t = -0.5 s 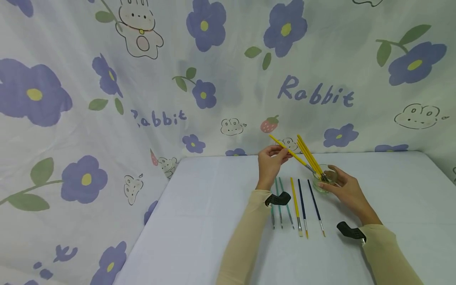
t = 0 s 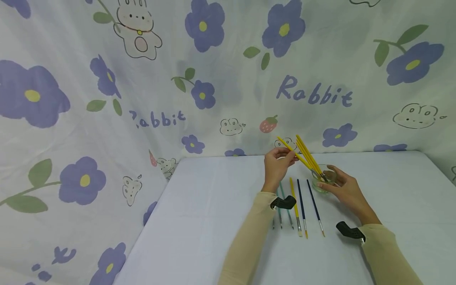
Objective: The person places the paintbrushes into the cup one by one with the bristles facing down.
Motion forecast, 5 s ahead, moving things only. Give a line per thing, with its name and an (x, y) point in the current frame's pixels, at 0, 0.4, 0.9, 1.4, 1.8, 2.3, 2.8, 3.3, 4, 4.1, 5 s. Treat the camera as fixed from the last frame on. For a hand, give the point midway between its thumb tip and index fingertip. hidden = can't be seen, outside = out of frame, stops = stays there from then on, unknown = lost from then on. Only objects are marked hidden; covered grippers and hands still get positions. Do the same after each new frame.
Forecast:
teal paintbrush: (274, 221) (274, 221) (274, 221) (274, 221) (274, 221) (274, 221) (272, 198) (269, 201) (272, 202) (272, 201) (282, 192)
left hand: (288, 152) (291, 154) (292, 155) (275, 160) (264, 171) (260, 182) (261, 191) (259, 195) (260, 197) (259, 196) (261, 184)

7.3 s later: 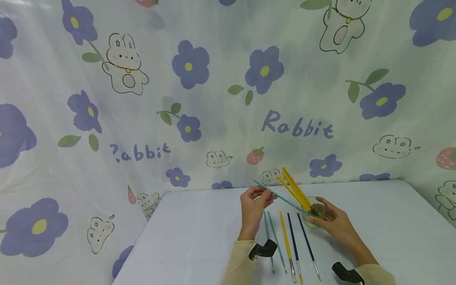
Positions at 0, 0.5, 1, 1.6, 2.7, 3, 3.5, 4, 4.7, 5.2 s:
teal paintbrush: (282, 198) (287, 195) (291, 198) (293, 197) (297, 196) stops
teal paintbrush: (269, 239) (269, 239) (269, 239) (269, 239) (269, 239) (269, 239) (269, 239) (261, 236) (252, 239) (251, 236)
left hand: (263, 191) (268, 189) (275, 191) (278, 191) (270, 189) (256, 195) (255, 209) (258, 222) (255, 228) (254, 228)

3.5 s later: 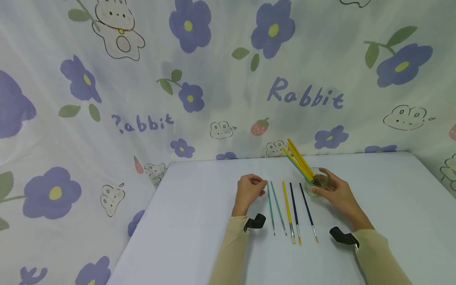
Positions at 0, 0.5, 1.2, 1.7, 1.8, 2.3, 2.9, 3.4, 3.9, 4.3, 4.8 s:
teal paintbrush: (271, 208) (271, 208) (262, 210) (262, 207) (262, 205) (269, 194) (274, 180) (278, 177) (284, 169) (289, 164) (294, 165)
left hand: (258, 182) (261, 195) (258, 200) (257, 200) (257, 198) (259, 182) (262, 174) (265, 172) (273, 165) (277, 160) (282, 161)

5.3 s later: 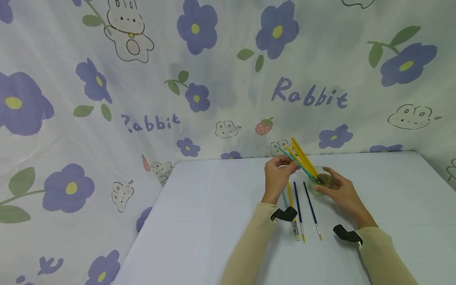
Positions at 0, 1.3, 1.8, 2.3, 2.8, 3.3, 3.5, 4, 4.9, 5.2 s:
teal paintbrush: (286, 204) (286, 204) (286, 206) (284, 206) (273, 210) (277, 206) (280, 205) (286, 197) (289, 179) (289, 177)
left hand: (289, 162) (275, 180) (276, 192) (273, 198) (270, 200) (273, 196) (274, 193) (276, 186) (274, 174) (274, 171)

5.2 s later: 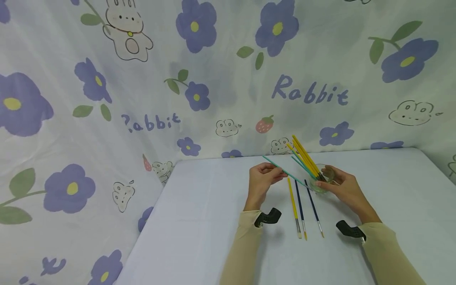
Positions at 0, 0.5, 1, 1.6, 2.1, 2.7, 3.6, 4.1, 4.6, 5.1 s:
teal paintbrush: (291, 175) (294, 169) (296, 165) (300, 162) (302, 163) (304, 164) (306, 168) stops
left hand: (275, 169) (278, 164) (282, 160) (288, 157) (291, 160) (293, 161) (279, 165) (275, 177) (282, 188) (285, 195)

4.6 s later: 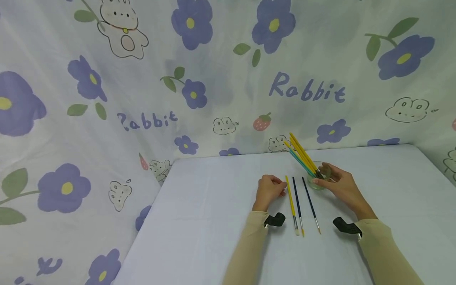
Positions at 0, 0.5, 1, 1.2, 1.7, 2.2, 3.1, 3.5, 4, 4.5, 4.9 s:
yellow flat paintbrush: (291, 205) (292, 205) (288, 206) (285, 207) (280, 207) (279, 198) (281, 179) (284, 173) (287, 165) (292, 159) (296, 157)
left hand: (279, 185) (282, 192) (279, 196) (278, 194) (274, 196) (269, 184) (265, 170) (268, 165) (270, 159) (276, 152) (279, 150)

